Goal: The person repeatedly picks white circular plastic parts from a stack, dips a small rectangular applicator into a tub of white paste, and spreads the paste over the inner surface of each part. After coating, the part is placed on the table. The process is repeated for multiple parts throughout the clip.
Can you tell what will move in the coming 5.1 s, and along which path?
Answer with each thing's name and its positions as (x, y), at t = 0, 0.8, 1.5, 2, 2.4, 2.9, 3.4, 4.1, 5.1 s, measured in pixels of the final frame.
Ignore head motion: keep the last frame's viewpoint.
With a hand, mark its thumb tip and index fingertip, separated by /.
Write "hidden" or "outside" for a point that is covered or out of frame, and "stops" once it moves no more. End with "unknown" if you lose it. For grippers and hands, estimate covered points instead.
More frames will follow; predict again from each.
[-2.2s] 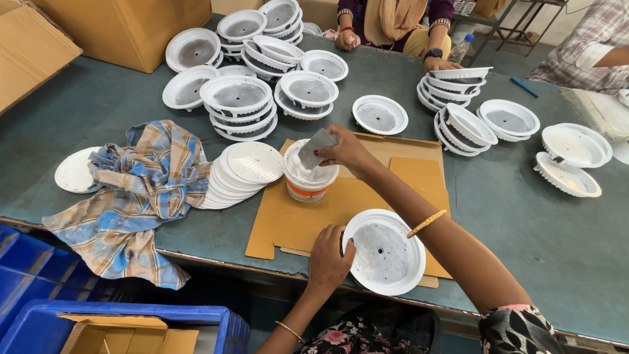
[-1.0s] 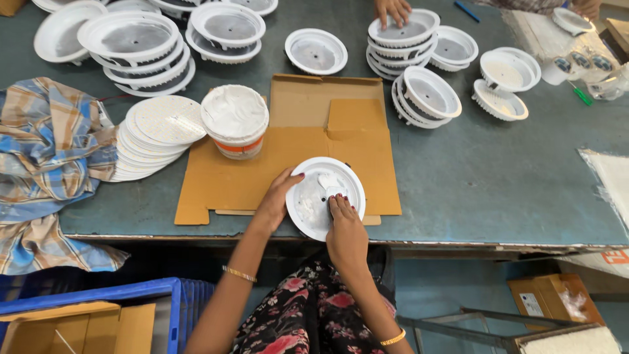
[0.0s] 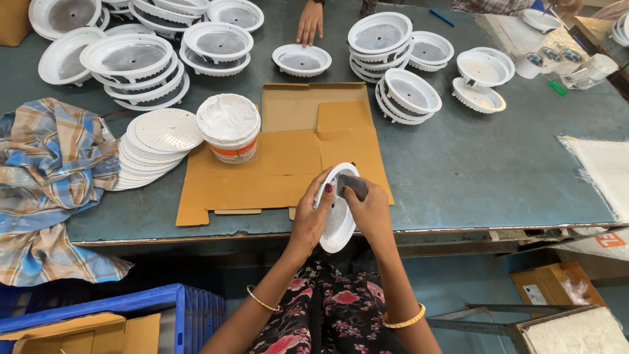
small grey rectangular scraper: (351, 186) (350, 213) (348, 237) (354, 222) (367, 198) (358, 210) (339, 220) hidden (370, 209)
white round plastic housing: (337, 207) (341, 200) (346, 207) (342, 209) (341, 210) (342, 211) (343, 210) (344, 209) (350, 211)
left hand: (330, 185)/(335, 171) (325, 168)/(334, 163) (338, 187)/(341, 175) (329, 189)/(334, 177) (324, 190)/(330, 178) (324, 193)/(329, 180) (322, 194)/(328, 180) (327, 183)/(335, 174) (338, 189)/(342, 180)
right hand: (347, 189)/(348, 181) (357, 232)/(340, 225) (348, 243)/(346, 231) (355, 224)/(348, 210) (364, 200)/(359, 189) (357, 212)/(357, 207) (336, 224)/(332, 200) (350, 252)/(326, 233) (364, 201)/(359, 186)

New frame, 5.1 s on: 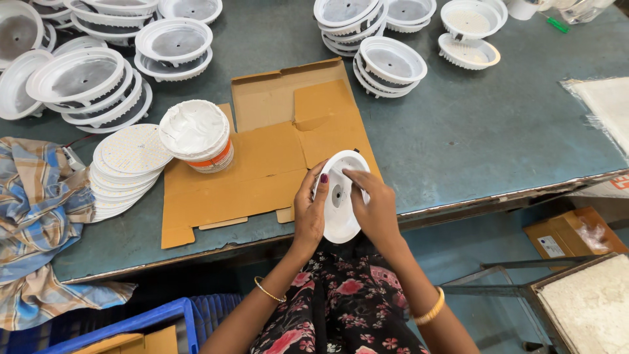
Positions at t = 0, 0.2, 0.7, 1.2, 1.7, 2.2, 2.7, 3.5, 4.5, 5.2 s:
small grey rectangular scraper: (362, 193) (343, 211) (354, 200) (355, 187) (357, 174) (323, 160) (219, 110) (216, 110) (214, 96) (213, 101)
white round plastic housing: (342, 197) (341, 194) (341, 193) (343, 196) (342, 195) (281, 182) (272, 176) stops
flat white LED disc: (136, 149) (136, 149) (136, 149) (136, 149) (136, 149) (136, 149) (148, 139) (141, 194) (141, 197) (135, 200)
left hand: (325, 177)/(330, 165) (320, 172)/(327, 162) (321, 172)/(327, 161) (323, 176)/(328, 164) (322, 177)/(327, 166) (253, 164)/(263, 158) (190, 156)/(159, 131) (95, 190)/(107, 185) (87, 228)/(139, 178) (77, 231)/(112, 178)
right hand: (355, 185)/(347, 171) (343, 208)/(334, 193) (350, 199)/(346, 185) (357, 189)/(354, 174) (353, 178)/(355, 173) (322, 165)/(319, 154) (224, 109)/(212, 103) (225, 119)/(212, 103) (219, 107)/(213, 83) (220, 113)/(209, 87)

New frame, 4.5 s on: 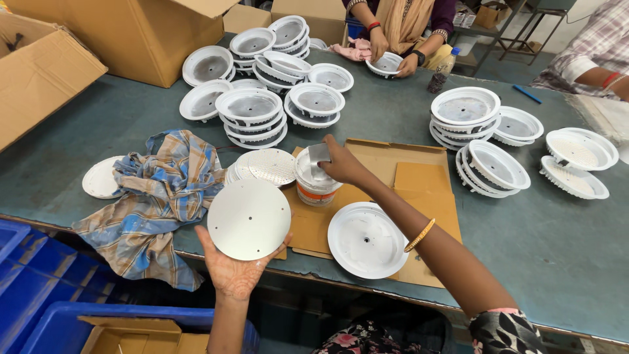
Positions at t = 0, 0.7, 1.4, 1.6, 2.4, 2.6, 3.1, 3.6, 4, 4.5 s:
small grey rectangular scraper: (319, 153) (321, 158) (333, 185) (378, 216) (378, 256) (418, 254) (424, 255) (392, 276) (427, 264) (423, 282)
flat white LED disc: (249, 219) (246, 221) (305, 214) (340, 224) (372, 246) (381, 250) (398, 253) (393, 256) (404, 266) (396, 256)
left hand: (195, 229)/(244, 201) (194, 229)/(227, 194) (265, 206)/(299, 179) (294, 222)/(331, 204) (341, 243)/(383, 238) (356, 255)/(378, 230) (392, 265)/(401, 238) (372, 233)/(403, 244) (377, 232)/(414, 244) (370, 240)/(399, 239)
right hand: (319, 163)/(323, 143) (323, 169)/(323, 147) (335, 195)/(339, 178) (381, 235)/(377, 208) (379, 280)/(379, 252) (417, 253)/(413, 242) (416, 256)/(419, 245) (400, 290)/(392, 275) (431, 266)/(419, 251) (425, 288)/(420, 273)

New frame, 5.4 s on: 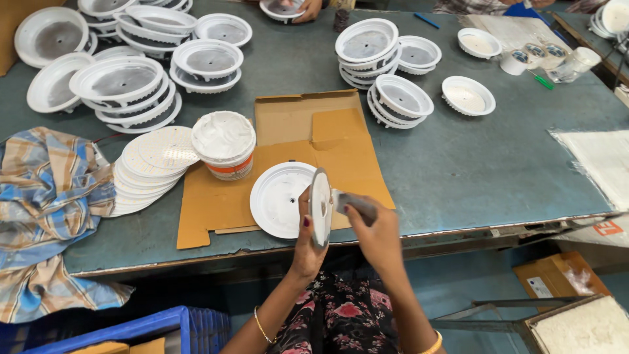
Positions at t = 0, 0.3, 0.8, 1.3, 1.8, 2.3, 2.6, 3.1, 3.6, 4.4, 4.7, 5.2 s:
small grey rectangular scraper: (354, 206) (335, 239) (314, 226) (318, 233) (394, 194) (411, 175) (413, 177) (426, 177) (425, 178) (489, 183) (502, 186) (498, 186)
white round plastic housing: (286, 200) (286, 200) (286, 200) (286, 200) (286, 200) (286, 200) (286, 200) (286, 200) (286, 200) (341, 184) (427, 161) (448, 129)
flat white LED disc: (320, 207) (317, 208) (287, 200) (294, 204) (265, 171) (294, 199) (282, 205) (283, 196) (281, 203) (336, 186) (422, 164) (442, 131)
left hand: (304, 220)/(323, 200) (304, 225)/(313, 197) (266, 208)/(283, 196) (272, 198)/(284, 186) (294, 181)/(285, 157) (314, 225)/(318, 190) (300, 237)/(308, 207) (312, 215)/(297, 176) (269, 204)/(248, 180) (317, 189)/(316, 189) (414, 162)/(409, 163) (453, 130)/(434, 129)
right hand: (346, 210)/(343, 202) (330, 243)/(329, 230) (315, 229)/(321, 213) (321, 253)/(321, 231) (396, 205)/(395, 189) (413, 177)/(413, 171) (416, 178)/(414, 175) (429, 179)/(430, 175) (428, 179)/(429, 174) (493, 181)/(493, 179) (506, 185)/(507, 182) (500, 186)/(502, 182)

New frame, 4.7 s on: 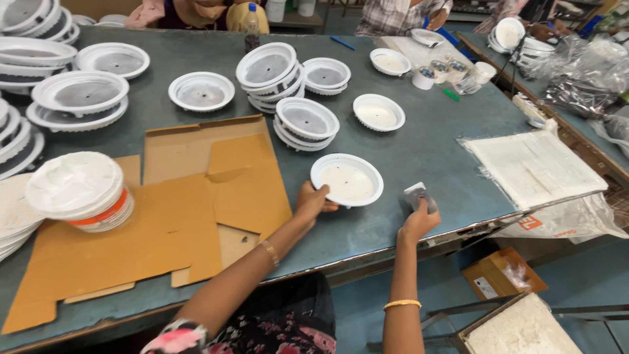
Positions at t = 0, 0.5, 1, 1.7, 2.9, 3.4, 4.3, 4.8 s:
small grey rectangular scraper: (420, 198) (417, 197) (417, 197) (416, 195) (121, 175) (113, 171) (107, 161) (174, 156)
white round plastic housing: (346, 180) (363, 145) (376, 114) stops
flat white LED disc: (347, 182) (362, 148) (377, 116) stops
white round plastic housing: (307, 118) (307, 118) (307, 118) (305, 115) (219, 237) (218, 240) (207, 243) (207, 243)
left hand: (329, 184)/(327, 184) (363, 147)/(345, 148) (389, 144)/(386, 99) (308, 140)/(294, 129) (188, 225)/(192, 203) (187, 225)/(196, 207) (176, 226)/(190, 211) (173, 225)/(188, 211)
right hand: (423, 197)/(424, 192) (418, 197)/(421, 193) (419, 197)/(420, 192) (420, 192)/(422, 187) (132, 175)/(128, 183) (116, 176)/(107, 170) (101, 165)/(108, 147) (178, 154)/(180, 145)

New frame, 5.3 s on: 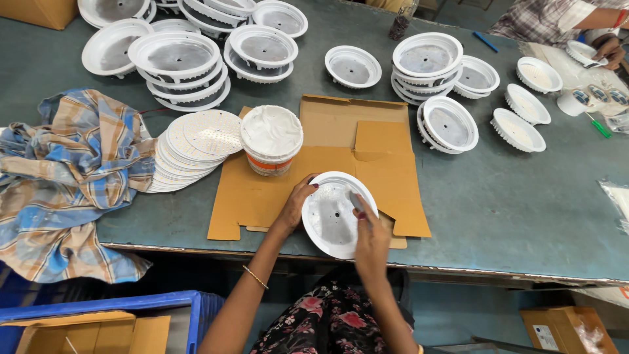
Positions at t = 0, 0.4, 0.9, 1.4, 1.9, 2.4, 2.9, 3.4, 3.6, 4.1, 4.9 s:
small grey rectangular scraper: (358, 204) (339, 223) (376, 218) (377, 212) (358, 248) (378, 250) (366, 265) (382, 218) (372, 244) (376, 223) (378, 222)
white round plastic housing: (339, 214) (337, 217) (347, 227) (359, 236) (362, 231) (358, 226) (362, 234) (362, 239) (363, 239) (361, 240) (363, 249)
left hand: (315, 187)/(327, 179) (311, 191)/(326, 178) (329, 209)/(339, 187) (352, 223)/(359, 195) (355, 208)/(364, 190) (350, 193)/(360, 185) (353, 206)/(360, 191) (350, 219)/(355, 197) (349, 219)/(355, 198) (348, 224)/(355, 199) (348, 239)/(355, 212)
right hand: (360, 216)/(360, 197) (344, 235)/(342, 211) (377, 222)/(376, 211) (371, 217)/(372, 199) (358, 251)/(348, 229) (381, 254)/(371, 239) (362, 265)/(360, 250) (380, 221)/(378, 207) (372, 249)/(366, 231) (375, 220)/(375, 209) (371, 219)/(377, 216)

